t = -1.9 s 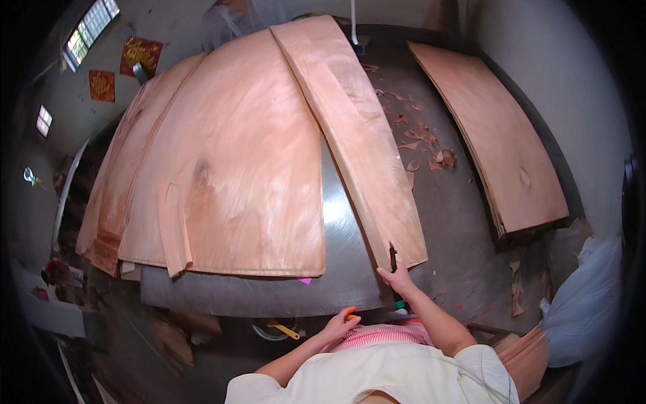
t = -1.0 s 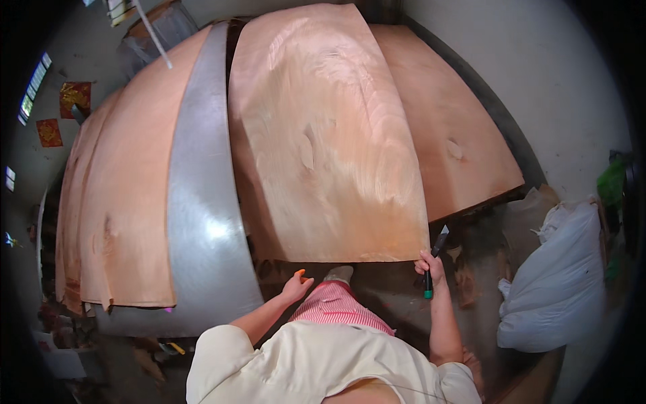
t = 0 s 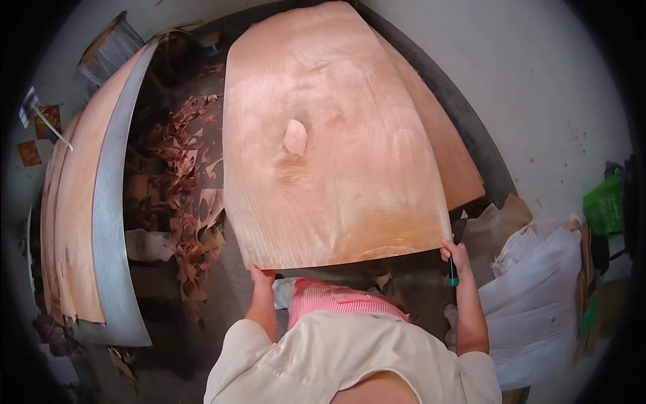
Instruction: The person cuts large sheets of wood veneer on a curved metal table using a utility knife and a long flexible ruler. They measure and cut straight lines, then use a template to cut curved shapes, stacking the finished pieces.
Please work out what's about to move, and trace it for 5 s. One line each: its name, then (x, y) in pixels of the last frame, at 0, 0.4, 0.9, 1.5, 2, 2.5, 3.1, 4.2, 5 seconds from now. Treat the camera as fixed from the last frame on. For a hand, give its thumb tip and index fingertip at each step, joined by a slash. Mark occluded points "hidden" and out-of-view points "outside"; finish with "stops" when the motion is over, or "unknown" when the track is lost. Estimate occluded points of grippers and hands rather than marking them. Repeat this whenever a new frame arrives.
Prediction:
large veneer sheet with leaf-shaped patch: (328, 141) (377, 125) (388, 111) (388, 126) (382, 161) (367, 171) (368, 178) (385, 212) (360, 128)
black utility knife: (459, 230) (484, 223) (490, 181) (480, 186) (475, 193) (475, 197) (475, 197) (485, 230) (501, 239)
long black rod with green end: (452, 273) (488, 240) (495, 208) (487, 208) (482, 212) (481, 214) (481, 214) (480, 222) (490, 194)
left hand: (249, 261)/(261, 256) (281, 250)/(286, 251) (320, 230)/(324, 232) (340, 234)/(343, 238) (340, 247)/(343, 249) (321, 258)/(320, 258) (334, 258)/(336, 259) (356, 252)/(353, 254) (436, 258)/(429, 254)
right hand: (443, 240)/(444, 243) (477, 213)/(478, 215) (483, 187)/(485, 190) (476, 189)/(477, 188) (472, 196)/(476, 192) (470, 198)/(475, 194) (470, 199)/(476, 194) (477, 230)/(482, 233) (493, 241)/(496, 244)

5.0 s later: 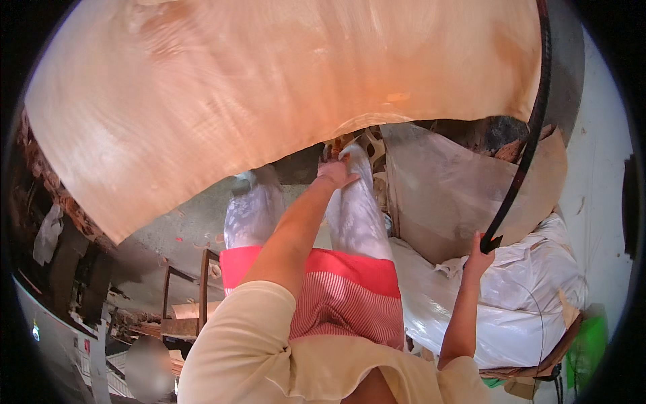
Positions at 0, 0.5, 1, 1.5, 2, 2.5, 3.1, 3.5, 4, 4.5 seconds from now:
black utility knife: (493, 243) (466, 257) (447, 296) (374, 375) (90, 380) hidden hidden hidden hidden hidden
long black rod with green end: (536, 121) (503, 173) (518, 240) hidden hidden hidden hidden hidden hidden hidden
veneer scrap with cut-out holes: (358, 144) (355, 163) (276, 253) (143, 297) (82, 296) (30, 252) (32, 254) (32, 254) hidden hidden
left hand: (356, 174)/(348, 154) (357, 205)/(352, 180) (255, 321)/(251, 302) (135, 347)/(135, 336) (72, 327)/(75, 320) unknown
right hand: (477, 231)/(478, 237) (446, 252)/(447, 254) (421, 296)/(420, 297) (342, 364)/(353, 360) (92, 362)/(101, 367) unknown

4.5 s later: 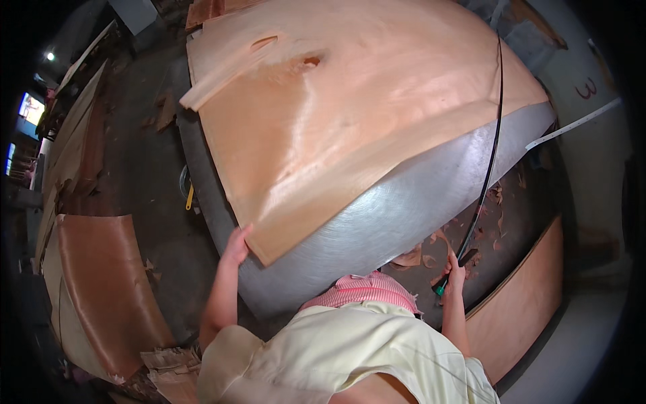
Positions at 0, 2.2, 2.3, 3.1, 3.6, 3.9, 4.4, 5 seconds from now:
black utility knife: (466, 259) (434, 271) (432, 271) (354, 229) (343, 256) (317, 261) (341, 266) (427, 348)
long black rod with green end: (493, 162) (404, 147) stops
large veneer sheet with knot hole: (348, 106) (360, 190) stops
small white tape piece: hidden hidden hidden hidden (337, 268) (309, 272) (314, 275) (317, 275)
left hand: (250, 226)/(255, 222) (352, 280)/(344, 258) (351, 277)/(343, 255) (344, 256)/(340, 248) (312, 279)/(298, 259) (302, 281)/(297, 265) (318, 290)/(312, 270) (333, 288)/(319, 272)
right hand: (453, 252)/(450, 259) (429, 280)/(426, 276) (421, 275)/(419, 271) (350, 242)/(353, 241) (345, 267)/(341, 263) (317, 271)/(320, 268) (340, 275)/(345, 275) (424, 347)/(421, 348)

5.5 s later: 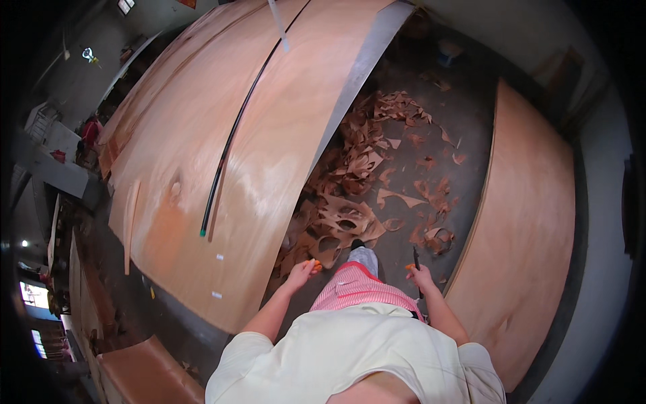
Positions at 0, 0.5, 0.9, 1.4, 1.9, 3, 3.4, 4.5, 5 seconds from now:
black utility knife: (416, 263) (423, 182) (355, 102) (361, 81) (369, 62) (447, 129) (336, 143) (282, 149) (223, 156)
long black rod with green end: (242, 109) (242, 109) (242, 109) (242, 109) (242, 109) (364, 144) (320, 138) (216, 174) (195, 173)
large veneer sheet with knot hole: (237, 151) (237, 151) (237, 151) (270, 125) (275, 119) (298, 168) (279, 174) (271, 167) (271, 167)
left hand: (315, 263)/(318, 267) (360, 160)/(364, 165) (326, 140)/(340, 149) (299, 168)/(303, 165) (299, 181)/(300, 179) (356, 248)/(357, 247) (289, 228)/(284, 220) (182, 234)/(185, 230) (142, 228)/(129, 230)
right hand: (412, 267)/(408, 268) (423, 189)/(427, 178) (368, 110)/(359, 99) (361, 80)/(364, 86) (362, 61)/(365, 66) (444, 132)/(443, 133) (334, 146)/(329, 150) (288, 147)/(273, 144) (221, 161)/(220, 166)

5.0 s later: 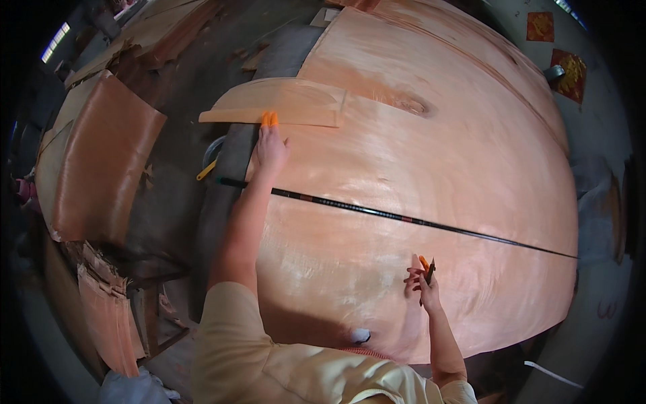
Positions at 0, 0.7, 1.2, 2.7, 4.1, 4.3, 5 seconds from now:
black utility knife: (429, 275) (415, 214) (392, 317) (453, 336) (389, 331) (401, 325) (373, 312)
long black rod with green end: (399, 217) (399, 196) (521, 358) stops
small rectangular veneer piece: (278, 103) (268, 82) (202, 74) (378, 335) stops
left hand: (287, 139)/(274, 115) (232, 93)/(234, 87) (153, 196)/(140, 186) (355, 351)/(356, 333) (333, 327)/(328, 312) stops
right hand: (423, 273)/(416, 267) (407, 209)/(402, 203) (386, 319)/(377, 313) (444, 339)/(446, 338) (409, 332)/(400, 330) (420, 324)/(413, 321) (393, 318)/(384, 314)

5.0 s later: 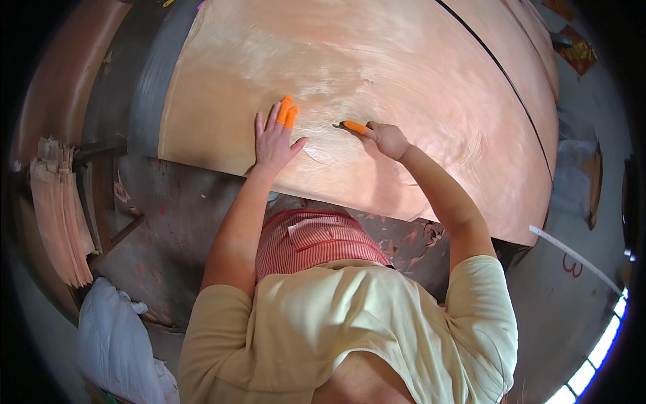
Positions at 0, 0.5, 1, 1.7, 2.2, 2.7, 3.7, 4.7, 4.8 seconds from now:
black utility knife: (348, 127) (368, 172) (394, 145) (365, 206) (460, 58) (389, 277) hidden hidden hidden
small rectangular veneer piece: (348, 167) (348, 167) (348, 167) (368, 182) (381, 54) (408, 60) stops
leaf-shaped veneer patch: hidden (347, 147) (347, 147) (347, 147) (340, 146) stops
left hand: (301, 135)/(296, 110) (315, 146)/(323, 126) (314, 145)/(322, 125) (308, 142)/(308, 105) (332, 182)/(337, 151) (327, 182)/(334, 154) (321, 180)/(333, 153) stops
right hand: (373, 137)/(362, 131) (375, 195)/(373, 182) (392, 154)/(399, 146) (385, 208)/(386, 199) (455, 64)/(470, 59) (383, 277)/(378, 285) (338, 302)/(331, 307) (338, 303)/(331, 306) (344, 300)/(337, 303)

